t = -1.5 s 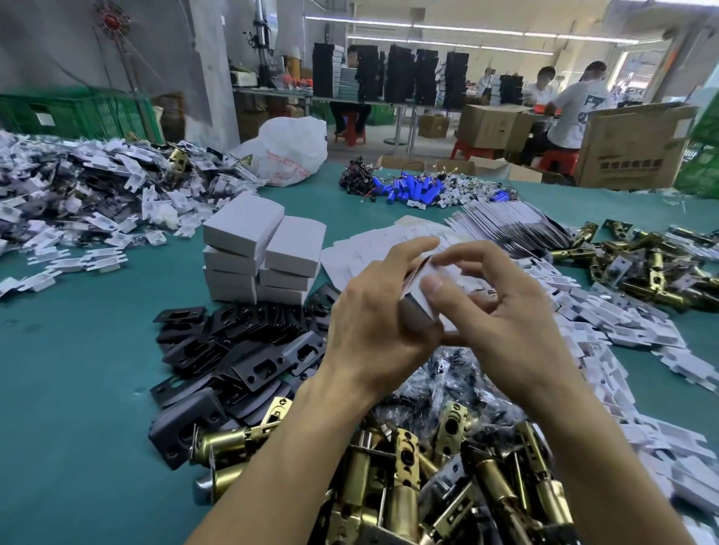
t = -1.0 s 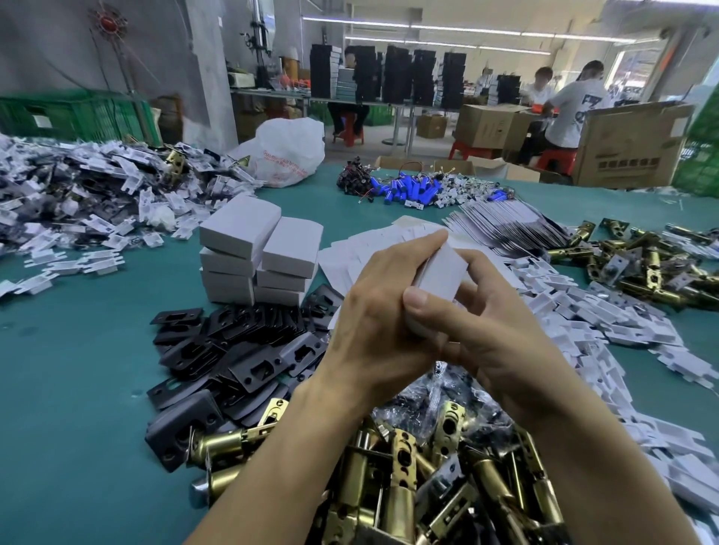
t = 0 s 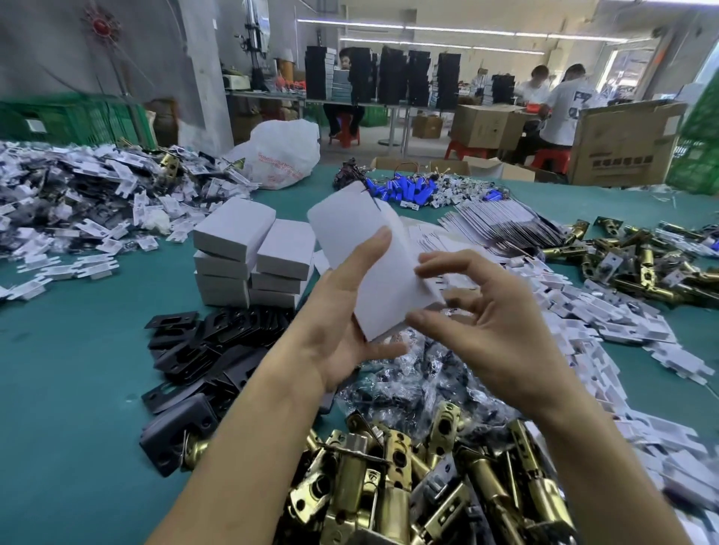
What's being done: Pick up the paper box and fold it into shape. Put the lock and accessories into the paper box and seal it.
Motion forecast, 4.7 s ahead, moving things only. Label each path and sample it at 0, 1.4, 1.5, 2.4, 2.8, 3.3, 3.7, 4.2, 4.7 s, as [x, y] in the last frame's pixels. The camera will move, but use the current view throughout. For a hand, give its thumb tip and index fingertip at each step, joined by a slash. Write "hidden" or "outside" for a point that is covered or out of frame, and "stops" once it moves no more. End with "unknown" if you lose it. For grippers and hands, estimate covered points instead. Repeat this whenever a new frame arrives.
white paper box: [376, 264] [352, 271] [359, 274] [359, 265] [381, 263] [422, 296] [429, 296] [423, 291] [371, 263]
brass door latch: [444, 430] [444, 430] [444, 430] [429, 400] [449, 323] [506, 253] [500, 272] hidden hidden
left hand: [404, 239]/[401, 258] [405, 267]/[361, 240] [410, 275]/[369, 237] [412, 285]/[353, 245] [430, 303]/[375, 253] [452, 361]/[420, 283] [460, 362]/[420, 281] [450, 352]/[426, 278] [401, 275]/[391, 255]
right hand: [405, 319]/[417, 271] [429, 390]/[436, 373] [425, 423]/[436, 388] [403, 364]/[418, 355] [467, 277]/[480, 275] [575, 188]/[599, 201] [532, 213]/[548, 233] [450, 245]/[443, 281] [457, 339]/[453, 341]

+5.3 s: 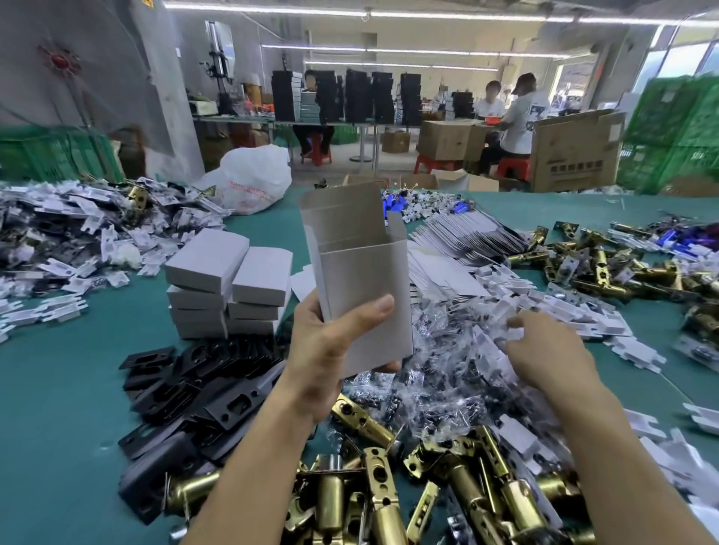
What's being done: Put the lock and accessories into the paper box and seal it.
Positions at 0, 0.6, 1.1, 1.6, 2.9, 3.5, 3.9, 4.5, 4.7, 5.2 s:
white paper box: [362, 292] [369, 290] [414, 306] [381, 287] [317, 273] [267, 259] [290, 263] [314, 281] [341, 298] [371, 304]
white plastic insert: hidden [514, 310] [455, 251] [416, 226] hidden hidden hidden hidden hidden hidden
black strike plate: hidden hidden hidden hidden hidden hidden [374, 318] [396, 333] [432, 252] [376, 264]
left hand: [393, 309]/[387, 284] [405, 327]/[393, 292] [433, 365]/[424, 328] [419, 341]/[412, 295] [346, 281]/[336, 276] [301, 261]/[287, 256] [318, 265]/[308, 258] [337, 284]/[324, 275] [364, 317]/[354, 291] [392, 342]/[392, 296]
right hand: [515, 344]/[508, 328] [507, 315]/[510, 294] [461, 239]/[485, 233] [424, 216]/[436, 211] [387, 319]/[371, 327] [268, 398]/[286, 357] [375, 315]/[376, 294] [401, 312]/[403, 326] [455, 254]/[449, 252] [375, 247]/[372, 239]

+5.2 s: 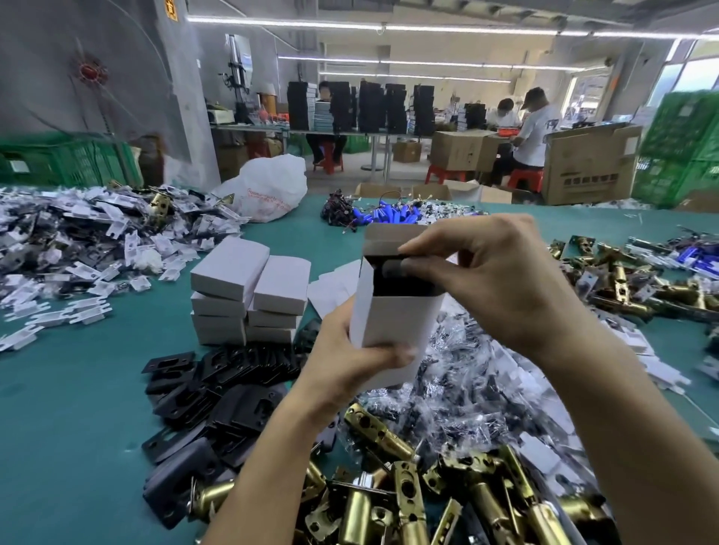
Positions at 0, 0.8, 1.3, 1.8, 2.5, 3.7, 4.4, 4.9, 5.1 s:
white paper box: [395, 318] [356, 304] [374, 306] [383, 316] [392, 329] [440, 386] [448, 392] stops
left hand: [417, 356]/[416, 310] [381, 320]/[367, 301] [400, 318]/[393, 299] [409, 331]/[400, 308] [418, 351]/[416, 328] [437, 358]/[424, 345] [440, 346]/[405, 329] [430, 337]/[433, 327] [415, 330]/[425, 327]
right hand: [401, 263]/[398, 254] [449, 381]/[449, 353] [465, 376]/[451, 369] [465, 235]/[467, 226] [367, 282]/[415, 331] [461, 354]/[462, 344] [461, 337]/[455, 317] [457, 342]/[452, 333] [460, 346]/[445, 329]

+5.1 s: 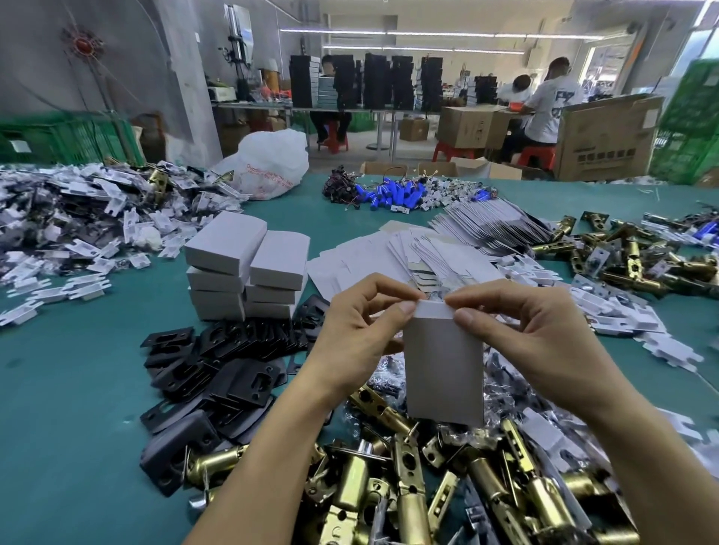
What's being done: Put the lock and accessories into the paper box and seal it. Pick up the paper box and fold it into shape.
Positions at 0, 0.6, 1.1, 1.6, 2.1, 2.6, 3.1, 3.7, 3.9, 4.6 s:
white paper box: [444, 365] [440, 367] [439, 361] [422, 296] [292, 245] [278, 236] stops
white paper box: hidden hidden hidden hidden [373, 283] [373, 283] [373, 283] [373, 283] [369, 277] [385, 294]
left hand: [415, 301]/[425, 298] [431, 339]/[411, 321] [438, 341]/[421, 298] [423, 315]/[407, 318] [306, 236]/[297, 243] [260, 232]/[259, 253] [314, 256]/[290, 266] [360, 284]/[350, 284] [360, 284]/[350, 289] [372, 284]/[369, 265]
right hand: [461, 317]/[446, 300] [454, 327]/[441, 307] [453, 336]/[443, 303] [436, 320]/[463, 248] [433, 332]/[428, 292] [432, 338]/[423, 313] [397, 294]/[393, 287] [385, 314]/[410, 302] [394, 291]/[405, 291] [422, 295]/[423, 297]

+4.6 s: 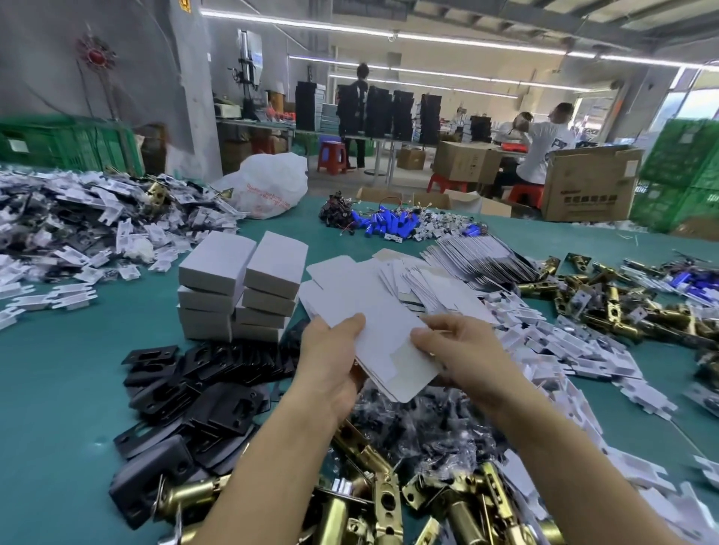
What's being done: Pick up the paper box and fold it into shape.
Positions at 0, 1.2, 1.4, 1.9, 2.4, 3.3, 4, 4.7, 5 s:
white paper box: [374, 328] [361, 334] [364, 337] [361, 337] [365, 334] [374, 310] [358, 350] [388, 365] [361, 335]
left hand: [362, 315]/[361, 296] [353, 305]/[344, 313] [353, 309]/[347, 313] [354, 309]/[347, 312] [355, 309]/[355, 307] [348, 313]/[342, 313] [313, 265]/[385, 283] [400, 280]/[400, 316] [404, 297]/[322, 260]
right hand: [410, 329]/[411, 332] [356, 358]/[383, 341] [350, 359]/[388, 328] [350, 365]/[383, 334] [365, 366]/[391, 338] [408, 292]/[413, 292] [376, 408]/[395, 329] [406, 390]/[370, 315] [426, 389]/[375, 348]

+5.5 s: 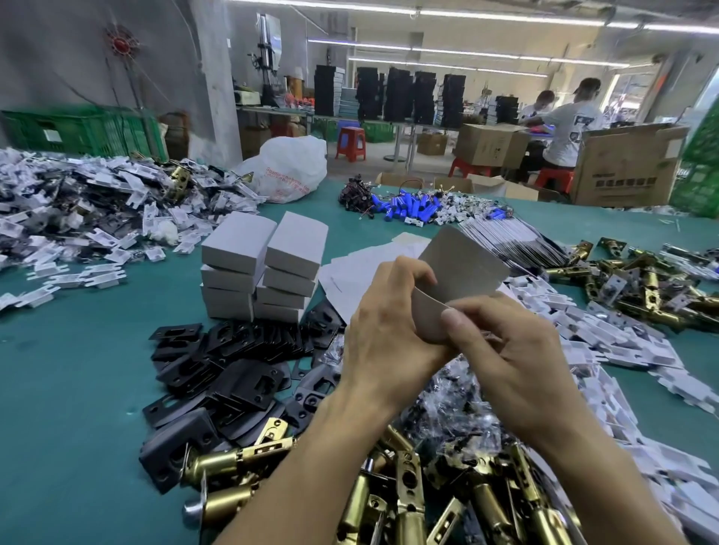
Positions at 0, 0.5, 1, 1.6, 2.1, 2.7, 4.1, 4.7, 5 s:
white paper box: [447, 290] [442, 309] [443, 312] [459, 310] [448, 305] [448, 307] [464, 323] [407, 314] [386, 308]
left hand: [475, 326]/[431, 283] [471, 330]/[426, 273] [471, 337]/[431, 260] [471, 351]/[445, 254] [474, 330]/[434, 242] [467, 323]/[436, 267] [471, 304]/[470, 258] [400, 245]/[449, 278] [403, 267]/[421, 284]
right hand: [442, 314]/[432, 314] [468, 299]/[460, 293] [459, 302]/[456, 287] [470, 298]/[477, 294] [474, 314]/[458, 279] [429, 335]/[439, 288] [470, 338]/[471, 289] [425, 362]/[414, 315] [398, 380]/[392, 328]

